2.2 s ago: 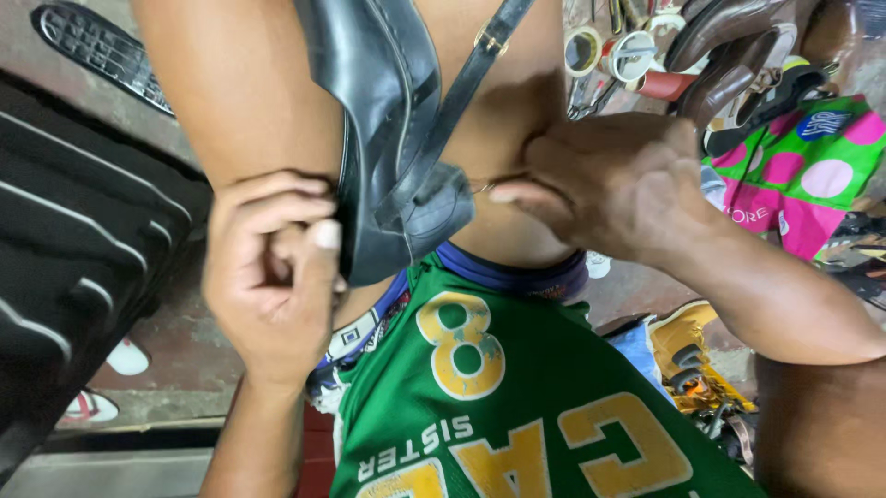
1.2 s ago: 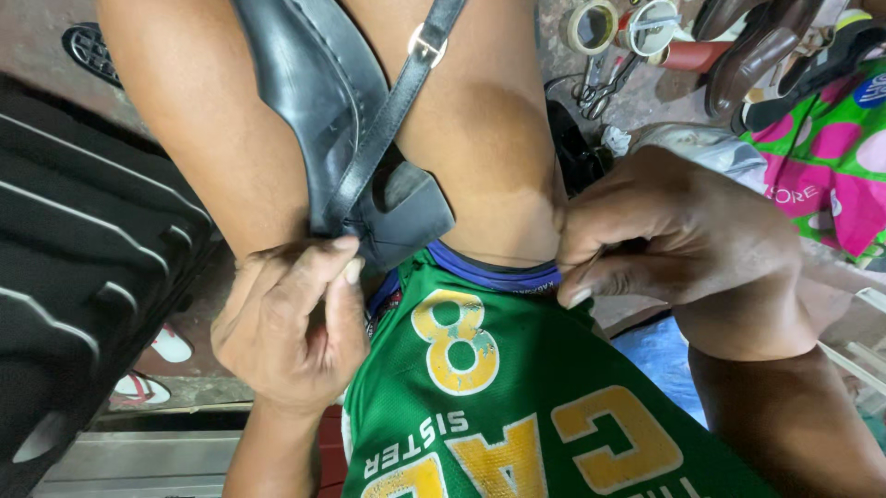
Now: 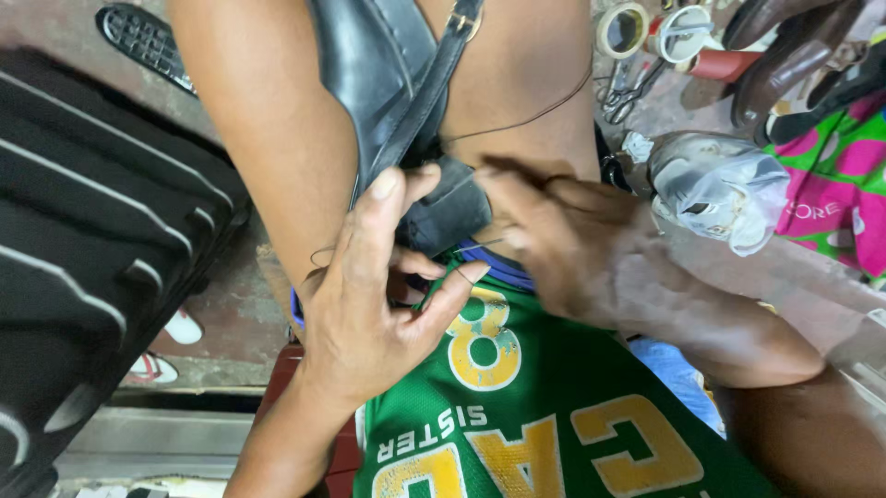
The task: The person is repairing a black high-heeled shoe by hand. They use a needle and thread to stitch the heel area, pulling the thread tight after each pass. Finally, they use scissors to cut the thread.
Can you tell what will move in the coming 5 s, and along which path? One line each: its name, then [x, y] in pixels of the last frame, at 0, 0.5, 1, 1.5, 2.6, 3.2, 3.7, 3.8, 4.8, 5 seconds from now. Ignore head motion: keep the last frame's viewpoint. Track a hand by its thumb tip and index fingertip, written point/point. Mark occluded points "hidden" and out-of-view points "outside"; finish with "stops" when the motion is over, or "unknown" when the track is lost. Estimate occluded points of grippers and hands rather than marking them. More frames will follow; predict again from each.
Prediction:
black high-heeled shoe with ankle strap: [390, 118] [395, 118] [420, 129] [412, 127] [412, 123] [431, 126] [404, 115] [402, 115] [409, 124] [411, 123]
brass-handled stitching awl needle: [501, 241] [509, 236] [482, 237] [519, 197] [606, 181] [533, 176] [486, 205] [460, 212] [447, 199] [457, 201]
dark sewing thread: [505, 127] [505, 123] [321, 229] [484, 132] [530, 198] [594, 117] [288, 188] stops
left hand: [477, 268]/[381, 166] [360, 224]/[362, 195] [265, 211]/[234, 262] [387, 242]/[347, 240] [376, 225]/[369, 212] [380, 221]/[361, 220] [392, 214]/[386, 191] [391, 213]/[387, 192] [405, 227]/[392, 187] [403, 227]/[394, 183]
right hand: [515, 224]/[502, 168] [476, 286]/[471, 184] [416, 268]/[437, 184] [514, 195]/[488, 140] [572, 200]/[583, 194] [504, 187]/[513, 220] [529, 210]/[501, 190] [512, 219]/[479, 197] [473, 235]/[443, 202] [468, 235]/[443, 204]

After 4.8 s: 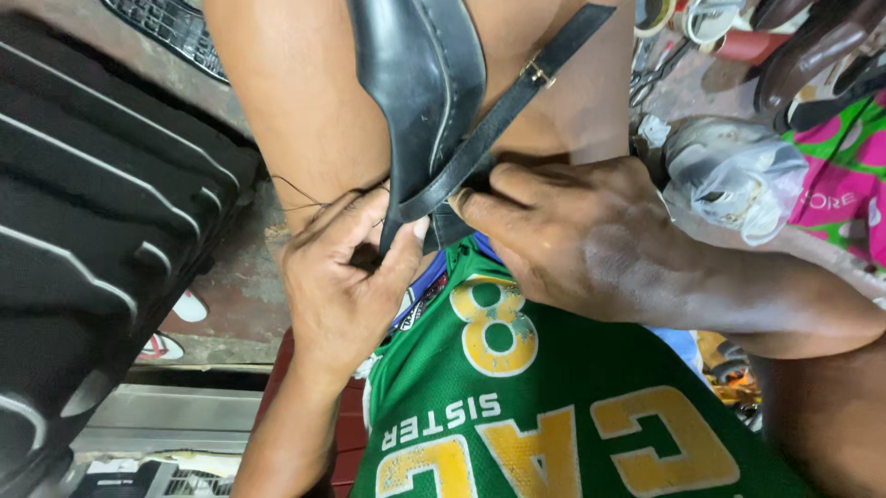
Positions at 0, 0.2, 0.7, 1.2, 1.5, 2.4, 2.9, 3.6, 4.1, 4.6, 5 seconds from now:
black high-heeled shoe with ankle strap: [421, 118] [422, 116] [419, 122] [433, 139] [430, 124] [433, 116] [425, 105] [424, 117] [425, 112] [451, 101] [424, 98]
brass-handled stitching awl needle: [460, 198] [471, 199] [499, 203] [528, 207] [522, 197] [469, 208] [461, 200] [485, 204] [513, 217] [510, 241] [499, 244]
dark sewing thread: [298, 198] [298, 198] [298, 198] [298, 198] [277, 227] [317, 209] hidden hidden [331, 211] [407, 202] [376, 208]
left hand: [415, 226]/[402, 184] [413, 225]/[404, 180] [414, 219]/[407, 183] [182, 253]/[143, 241] [390, 257]/[385, 215] [397, 213]/[412, 186] [396, 219]/[416, 196] [395, 215]/[403, 198] [475, 247]/[454, 222] [458, 239]/[452, 227] [479, 235]/[471, 228]
right hand: [487, 235]/[456, 201] [481, 234]/[455, 202] [465, 229]/[441, 188] [489, 210]/[491, 199] [484, 209]/[484, 194] [497, 229]/[474, 201] [491, 233]/[476, 204] [462, 216]/[528, 195] [518, 226]/[588, 207] [511, 245]/[574, 219] [502, 256]/[564, 224]

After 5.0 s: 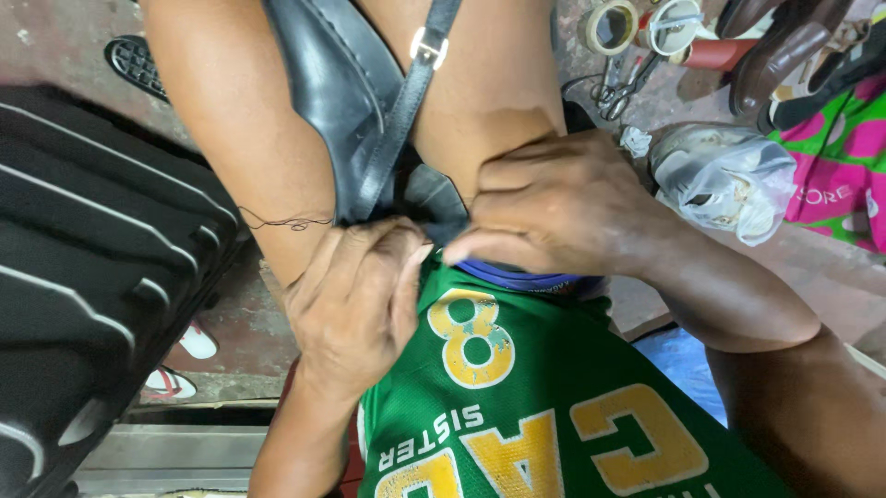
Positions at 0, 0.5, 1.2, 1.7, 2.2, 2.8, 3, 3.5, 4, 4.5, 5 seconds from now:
black high-heeled shoe with ankle strap: [357, 125] [355, 122] [363, 121] [364, 130] [355, 139] [375, 137] [375, 133] [364, 141] [371, 132] stops
brass-handled stitching awl needle: [443, 250] [486, 240] [490, 227] [494, 214] [448, 230] [488, 209] [448, 211] [481, 206] [490, 217] [468, 197] [487, 195]
dark sewing thread: [293, 221] [291, 216] [493, 124] [449, 217] [292, 246] [438, 181] [490, 144] [464, 189] [447, 223] [507, 133] [454, 174]
left hand: [423, 243]/[413, 237] [386, 269]/[374, 206] [452, 265]/[355, 179] [298, 232]/[279, 199] [250, 239]/[225, 301] [369, 239]/[336, 242] [357, 234]/[320, 257] [282, 243]/[253, 250] [336, 224]/[305, 269] [371, 236]/[350, 237] [372, 263]/[350, 216]
right hand: [447, 262]/[502, 227] [496, 238]/[502, 226] [658, 81]/[656, 73] [485, 226]/[455, 167] [384, 267]/[396, 186] [463, 263]/[446, 163] [456, 237]/[443, 174] [465, 209]/[479, 193] [478, 226]/[491, 211] [444, 220]/[458, 232] [474, 182]/[467, 211]

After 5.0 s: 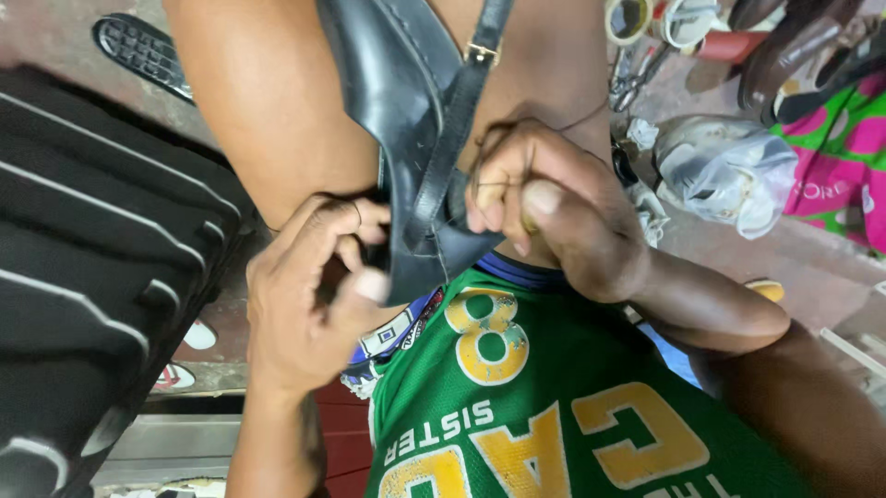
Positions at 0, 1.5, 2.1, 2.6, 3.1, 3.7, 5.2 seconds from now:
black high-heeled shoe with ankle strap: [413, 138] [410, 127] [406, 136] [385, 153] [441, 145] [495, 118] [428, 146]
brass-handled stitching awl needle: [529, 205] [435, 213] [428, 214] [413, 229] [516, 206] [580, 158] [522, 198]
dark sewing thread: [491, 180] [576, 149] [576, 149] [576, 149] [358, 265] [351, 227] [482, 210]
left hand: [402, 269]/[379, 220] [397, 228]/[387, 204] [398, 227]/[385, 215] [391, 243]/[382, 224] [344, 288]/[347, 258] [411, 220]/[432, 212] [394, 234]/[401, 213]
right hand: [518, 192]/[506, 220] [472, 247]/[448, 202] [458, 239]/[445, 216] [436, 235]/[445, 217] [491, 218]/[490, 206] [547, 168]/[542, 169] [489, 232]/[553, 186]

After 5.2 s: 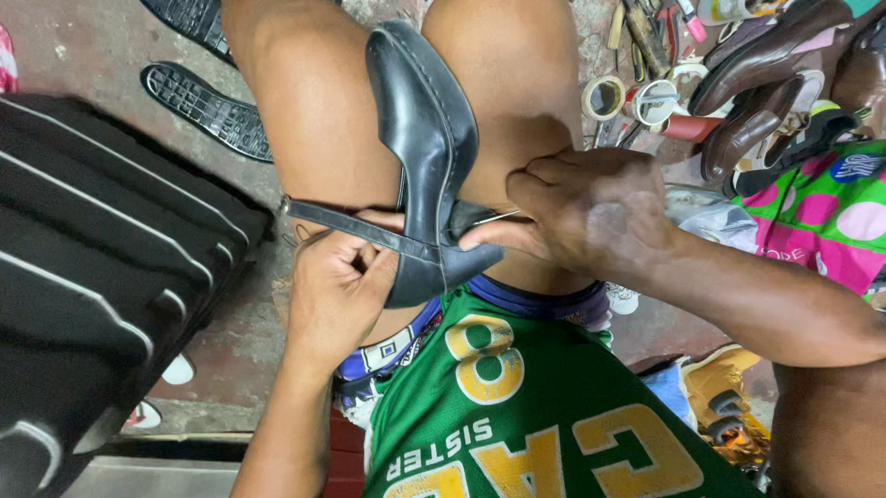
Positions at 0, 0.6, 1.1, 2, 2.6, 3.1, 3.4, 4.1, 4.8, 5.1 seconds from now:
black high-heeled shoe with ankle strap: [429, 166] [432, 149] [436, 144] [441, 140] [437, 154] [443, 161] [445, 155] [440, 155] [446, 158] [439, 147]
brass-handled stitching awl needle: [509, 213] [528, 221] [521, 262] [515, 251] [510, 243] [489, 239] [521, 239] [572, 209] [521, 194] [605, 139]
dark sewing thread: [473, 221] [498, 208] [475, 233] [528, 144] [533, 138] [355, 251] [535, 163] [506, 216] [571, 139] [542, 186]
left hand: [394, 243]/[401, 224] [494, 239]/[484, 220] [424, 260]/[418, 211] [510, 276]/[425, 162] [402, 250]/[395, 213] [289, 252]/[273, 271] [407, 248]/[399, 204] [398, 239]/[384, 252] [422, 242]/[409, 232] [427, 255]/[412, 203]
right hand: [479, 243]/[537, 204] [521, 241]/[571, 218] [519, 262]/[528, 244] [604, 198]/[589, 173] [459, 302]/[468, 204] [429, 281]/[446, 192] [499, 284]/[491, 171] [529, 223]/[548, 223] [485, 195]/[508, 213] [570, 176]/[567, 180]

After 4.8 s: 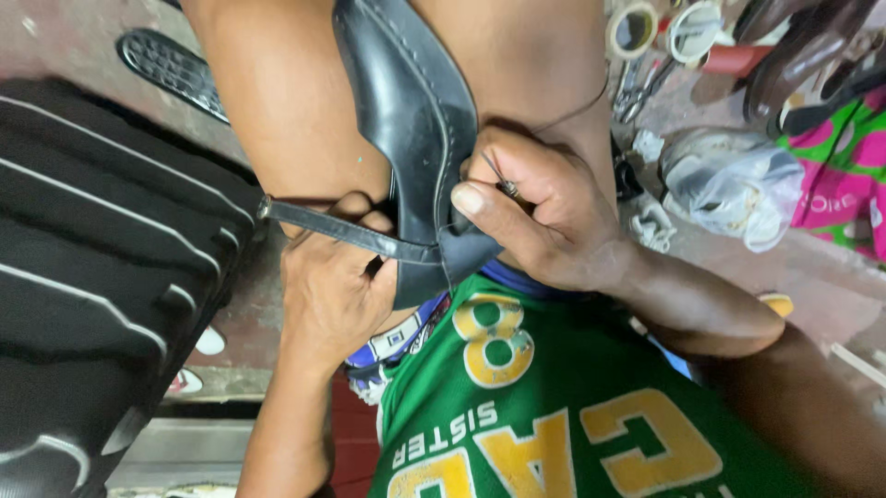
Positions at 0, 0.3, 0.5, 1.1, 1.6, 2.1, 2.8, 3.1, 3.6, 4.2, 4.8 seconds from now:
black high-heeled shoe with ankle strap: [421, 149] [414, 135] [413, 139] [413, 141] [411, 137] [408, 136] [422, 163] [427, 162] [432, 150] [419, 144] [414, 149]
brass-handled stitching awl needle: [508, 187] [604, 115] [506, 194] [453, 214] [443, 209] [432, 207] [490, 216] [508, 210] [512, 205] [449, 216] [497, 202]
dark sewing thread: [561, 120] [531, 177] [501, 169] [570, 135] [570, 135] [570, 135] [366, 262] [335, 292] [455, 220] [603, 131] [469, 189]
left hand: [406, 241]/[390, 232] [413, 256]/[390, 201] [415, 242]/[397, 202] [413, 241]/[393, 204] [419, 246]/[394, 204] [412, 234]/[395, 195] [307, 283]/[314, 270] [305, 311]/[297, 292] [304, 286]/[326, 291] [382, 245]/[395, 213] [382, 248]/[396, 216]
right hand: [466, 191]/[495, 208] [563, 162]/[560, 166] [543, 198]/[519, 185] [496, 229]/[455, 199] [476, 240]/[449, 203] [462, 233]/[436, 204] [467, 238]/[474, 229] [482, 224]/[473, 217] [482, 212]/[478, 205] [466, 236]/[460, 218] [468, 231]/[516, 188]

